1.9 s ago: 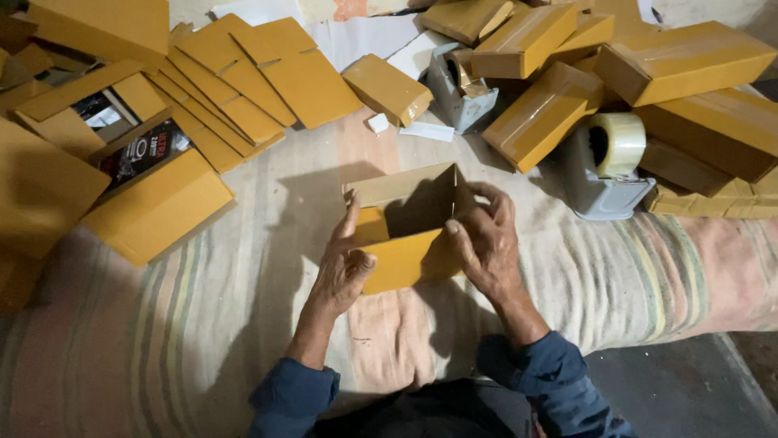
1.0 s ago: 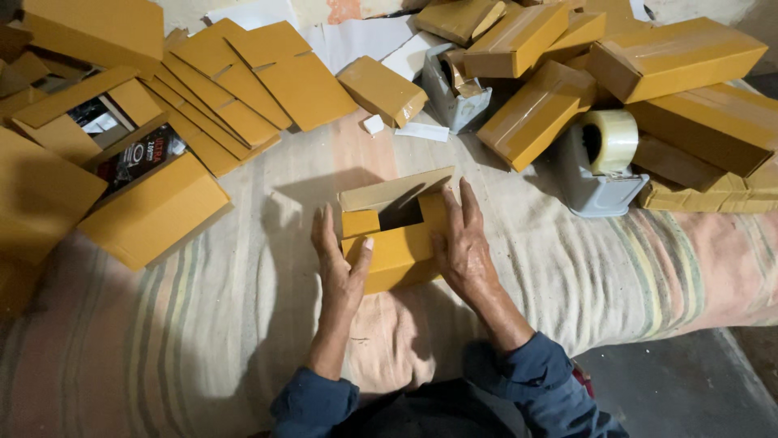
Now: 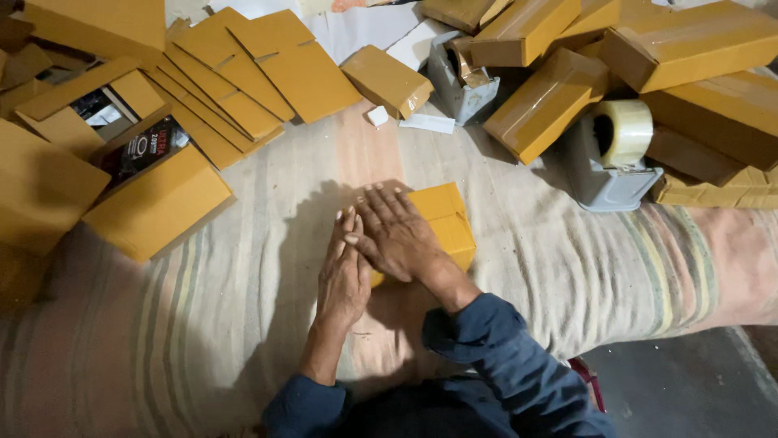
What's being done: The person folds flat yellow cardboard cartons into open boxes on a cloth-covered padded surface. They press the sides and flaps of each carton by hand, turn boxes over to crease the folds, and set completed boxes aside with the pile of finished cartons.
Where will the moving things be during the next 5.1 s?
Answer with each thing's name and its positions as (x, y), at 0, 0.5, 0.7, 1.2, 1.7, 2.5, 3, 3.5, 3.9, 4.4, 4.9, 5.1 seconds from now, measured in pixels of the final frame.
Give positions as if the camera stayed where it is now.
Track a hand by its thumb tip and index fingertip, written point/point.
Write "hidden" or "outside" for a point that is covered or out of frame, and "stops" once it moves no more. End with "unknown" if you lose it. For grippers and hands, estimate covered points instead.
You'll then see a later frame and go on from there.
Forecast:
small yellow cardboard box: (413, 236) (412, 236) (408, 240) (411, 238) (404, 241) (408, 245) (410, 258) (411, 262) (415, 262) stops
left hand: (361, 250)/(355, 218) (405, 222)/(391, 192) (390, 213)/(372, 184) (413, 212)/(395, 185) (378, 208)/(357, 184) (399, 220)/(386, 213) (402, 225)/(392, 228) (398, 232)/(379, 206) (406, 235)/(385, 203) (401, 234)/(381, 202) (403, 233)/(397, 223) (398, 227)/(392, 226)
right hand: (354, 238)/(364, 200) (409, 213)/(421, 179) (414, 215)/(421, 180) (418, 213)/(427, 181) (419, 216)/(426, 183) (402, 215)/(415, 203) (411, 222)/(427, 220) (413, 232)/(422, 205) (413, 234)/(420, 200) (420, 230)/(430, 194) (414, 230)/(417, 219) (421, 242)/(434, 209)

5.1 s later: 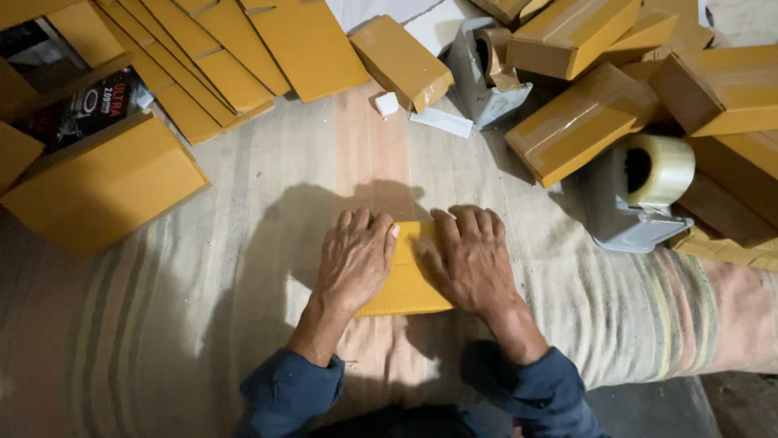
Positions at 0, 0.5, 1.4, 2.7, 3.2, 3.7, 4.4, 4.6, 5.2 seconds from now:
left hand: (393, 232)/(385, 228) (413, 319)/(409, 252) (400, 309)/(371, 239) (423, 248)/(403, 204) (393, 222)/(382, 218) (400, 218)/(379, 222) (400, 220)/(388, 222) (401, 217)/(379, 219) (400, 227)/(387, 209)
right hand: (416, 252)/(433, 217) (412, 300)/(423, 224) (442, 298)/(448, 229) (423, 297)/(440, 235) (398, 226)/(401, 214) (442, 231)/(460, 203) (409, 217)/(421, 219) (415, 215)/(443, 220) (416, 228)/(431, 220)

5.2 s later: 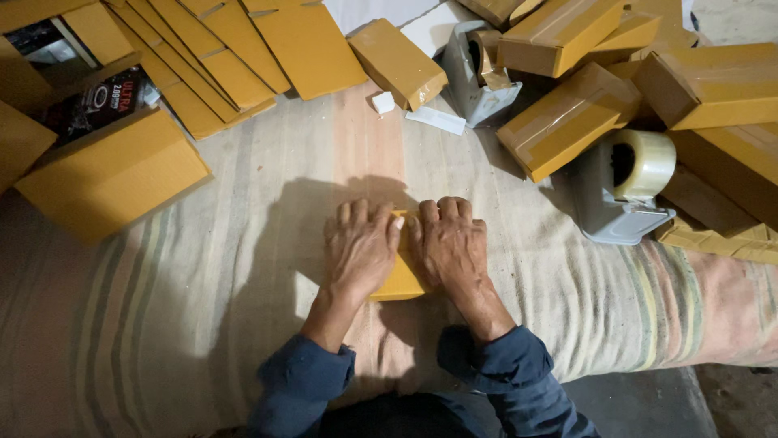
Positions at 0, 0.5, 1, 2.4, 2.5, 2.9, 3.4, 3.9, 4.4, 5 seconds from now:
left hand: (396, 222)/(384, 206) (414, 299)/(380, 236) (437, 304)/(401, 224) (390, 231)/(378, 199) (389, 228)/(377, 199) (384, 232)/(374, 202) (393, 235)/(372, 202) (386, 232)/(373, 200) stops
right hand: (412, 222)/(426, 215) (412, 216)/(430, 215) (416, 215)/(429, 212) (398, 249)/(417, 200) (397, 264)/(423, 207) (394, 261)/(392, 215) (409, 303)/(442, 211) (407, 262)/(425, 209) (400, 229)/(418, 191) (395, 226)/(408, 190)

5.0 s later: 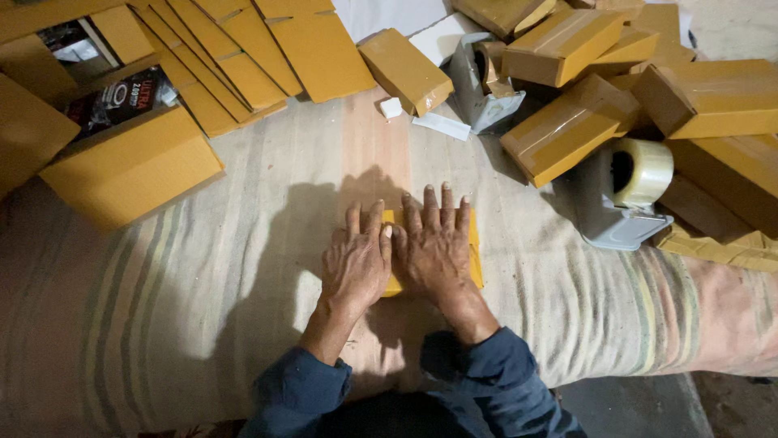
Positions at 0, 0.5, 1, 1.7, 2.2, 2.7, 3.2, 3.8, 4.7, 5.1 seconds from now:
small yellow cardboard box: (408, 251) (410, 250) (410, 253) (409, 253) (408, 255) (403, 238) (397, 227) (389, 223) (391, 201) (391, 194)
left hand: (390, 231)/(376, 202) (391, 232)/(376, 200) (393, 232)/(377, 202) (402, 236)/(379, 203) (377, 239)/(346, 202) (384, 249)/(348, 207) (372, 298)/(327, 220) (357, 227)/(348, 188) (355, 204)/(354, 171) (360, 191)/(363, 166)
right hand: (399, 228)/(412, 194) (397, 221)/(414, 194) (432, 214)/(446, 215) (416, 229)/(430, 217) (432, 223)/(458, 193) (435, 231)/(467, 191) (432, 243)/(446, 219) (419, 270)/(442, 211) (425, 243)/(439, 195) (431, 228)/(441, 182)

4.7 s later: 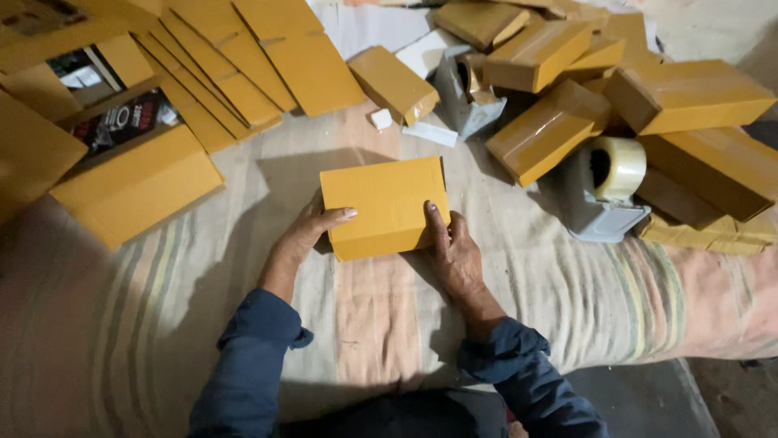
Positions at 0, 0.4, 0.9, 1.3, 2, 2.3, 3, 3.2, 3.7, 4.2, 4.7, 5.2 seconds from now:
small yellow cardboard box: (385, 208) (385, 201) (384, 213) (393, 235) (391, 242) (386, 237) (385, 242) (385, 248) (390, 244) (389, 249) (386, 254) (396, 266)
left hand: (351, 212)/(349, 181) (355, 198)/(357, 175) (355, 232)/(343, 179) (364, 284)/(334, 206) (372, 289)/(327, 211) (375, 291)/(353, 225) (356, 248)/(329, 211) (355, 251)/(342, 222) (302, 245)/(299, 199) (362, 237)/(347, 204) (363, 225)/(352, 203) (379, 237)/(370, 222)
right hand: (421, 247)/(432, 200) (426, 232)/(433, 187) (398, 252)/(382, 225) (421, 295)/(414, 267) (440, 237)/(436, 222) (416, 240)/(406, 198) (414, 226)/(431, 188) (404, 229)/(419, 207) (310, 264)/(318, 217) (407, 226)/(426, 194) (410, 227)/(423, 199) (424, 246)/(443, 218)

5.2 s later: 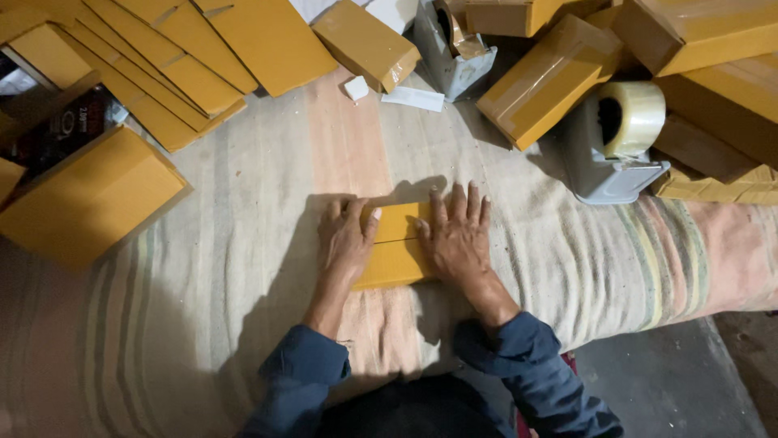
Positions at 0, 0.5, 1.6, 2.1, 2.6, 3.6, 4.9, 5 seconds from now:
left hand: (374, 217)/(363, 200) (368, 212)/(357, 195) (359, 204)/(336, 185) (381, 213)/(378, 195) (380, 208)/(371, 200) (383, 197)/(376, 193) (401, 289)/(389, 210) (397, 289)/(388, 211)
right hand: (421, 221)/(439, 189) (414, 211)/(427, 175) (438, 201)/(452, 169) (400, 212)/(405, 206) (421, 203)/(433, 197) (407, 199)/(417, 196) (401, 280)/(401, 200) (410, 279)/(402, 205)

